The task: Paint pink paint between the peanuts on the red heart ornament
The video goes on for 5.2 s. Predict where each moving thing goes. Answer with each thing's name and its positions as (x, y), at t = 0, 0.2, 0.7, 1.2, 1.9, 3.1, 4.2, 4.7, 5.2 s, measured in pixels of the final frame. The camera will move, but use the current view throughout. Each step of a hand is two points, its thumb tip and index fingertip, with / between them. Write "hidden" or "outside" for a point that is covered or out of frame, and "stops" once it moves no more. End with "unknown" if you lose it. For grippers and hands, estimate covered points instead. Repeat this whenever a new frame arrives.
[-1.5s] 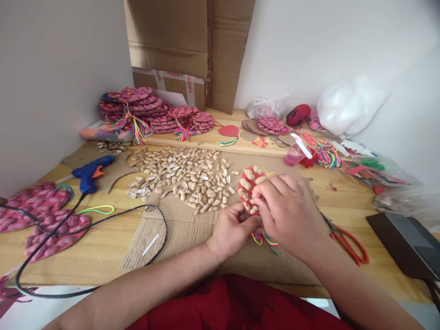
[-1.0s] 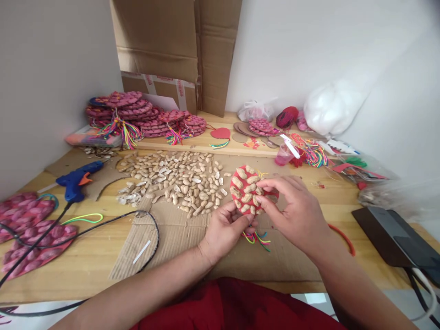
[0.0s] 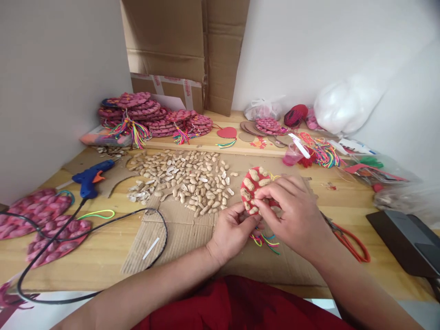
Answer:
red heart ornament with peanuts: (260, 192) (262, 192) (267, 190) (283, 201) (290, 227) (324, 236) (356, 252) (334, 250) (301, 274)
left hand: (267, 216)/(265, 214) (262, 215)/(265, 219) (262, 210)/(264, 215) (275, 223)/(271, 212) (269, 220)/(265, 222) (291, 233)/(277, 241) (230, 285)/(218, 288) unknown
right hand: (258, 201)/(260, 202) (257, 202)/(259, 202) (297, 214)/(299, 217) (286, 210)/(281, 198) (287, 238)/(288, 219) (336, 247)/(327, 235) (355, 241)/(342, 250) (336, 230)/(323, 234) (314, 252)/(295, 242)

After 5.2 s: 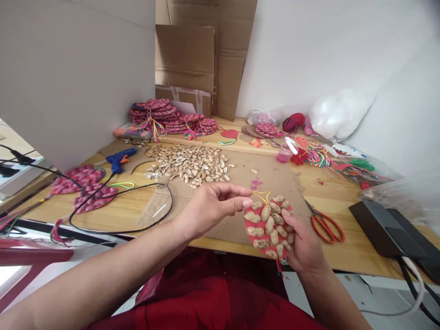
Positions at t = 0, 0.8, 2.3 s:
red heart ornament with peanuts: (269, 226) hidden (252, 219)
left hand: (252, 200)/(250, 197) (223, 188)/(216, 197) (247, 235)/(236, 236)

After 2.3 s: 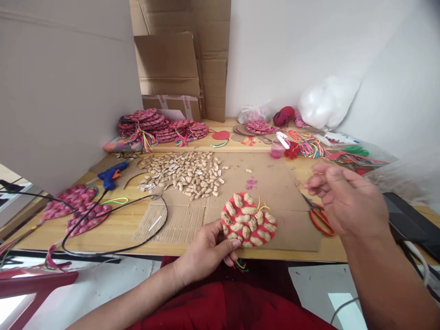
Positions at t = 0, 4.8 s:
red heart ornament with peanuts: (248, 221) (124, 185)
left hand: (243, 239)/(235, 240) (134, 210)/(128, 209)

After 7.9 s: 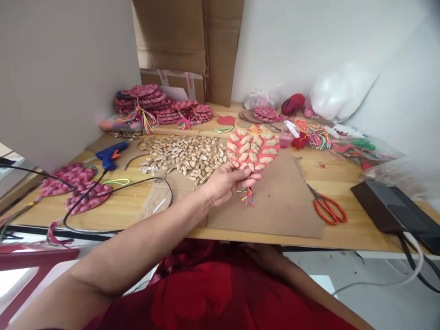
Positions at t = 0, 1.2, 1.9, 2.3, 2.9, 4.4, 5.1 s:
red heart ornament with peanuts: (253, 149) (287, 180) (279, 171) (281, 180) (273, 175) (260, 165) (253, 160)
small plastic cup of pink paint: (286, 137) (286, 137) (286, 137) (286, 137) (286, 137) (287, 151) (289, 156)
white paintbrush: (292, 128) (292, 128) (292, 128) (292, 128) (292, 128) (294, 143) (295, 149)
single peanut shell: (254, 158) (254, 158) (231, 146) (231, 154) stops
left hand: (249, 172)/(250, 168) (272, 193)/(277, 196) (264, 184)/(273, 185) (270, 194)/(278, 200) (271, 190)/(274, 194) (267, 182)/(259, 182) (264, 176)/(256, 177)
right hand: (240, 255)/(234, 249) (261, 162)/(261, 158) (232, 143)/(236, 145) (263, 153)/(264, 153) (264, 148)/(267, 152) (282, 152)/(294, 134) (283, 157)/(295, 140)

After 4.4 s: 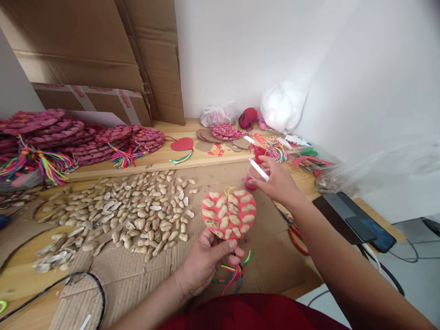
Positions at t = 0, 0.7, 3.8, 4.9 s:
red heart ornament with peanuts: (229, 213) (220, 208) (231, 219) (219, 209)
white paintbrush: (259, 170) (262, 177) (263, 181) (263, 181)
left hand: (241, 242)/(233, 234) (236, 233)/(227, 228) (244, 252)/(241, 246) (236, 234)/(231, 233)

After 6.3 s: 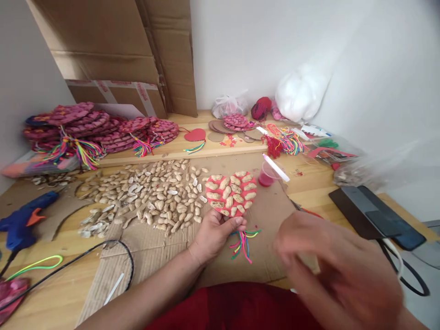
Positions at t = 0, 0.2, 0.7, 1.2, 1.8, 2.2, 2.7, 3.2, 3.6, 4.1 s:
red heart ornament with peanuts: (231, 194) (236, 195) (238, 202) (241, 202) (234, 195) stops
white paintbrush: (276, 168) (276, 168) (276, 168) (276, 168) (276, 168) (278, 166) (322, 153) (307, 148) (311, 143) (301, 152)
left hand: (247, 218)/(241, 213) (250, 220)/(243, 218) (253, 225)/(246, 222) (252, 226)/(244, 226) (248, 216)/(240, 216) stops
right hand: (286, 254)/(282, 245) (281, 213)/(279, 211) (247, 186)/(243, 182) (248, 179)/(251, 186) (285, 175)/(297, 165) (283, 172)/(289, 175) (340, 149)/(341, 164) (316, 142)/(322, 155) (327, 135)/(315, 144) (312, 147)/(303, 153)

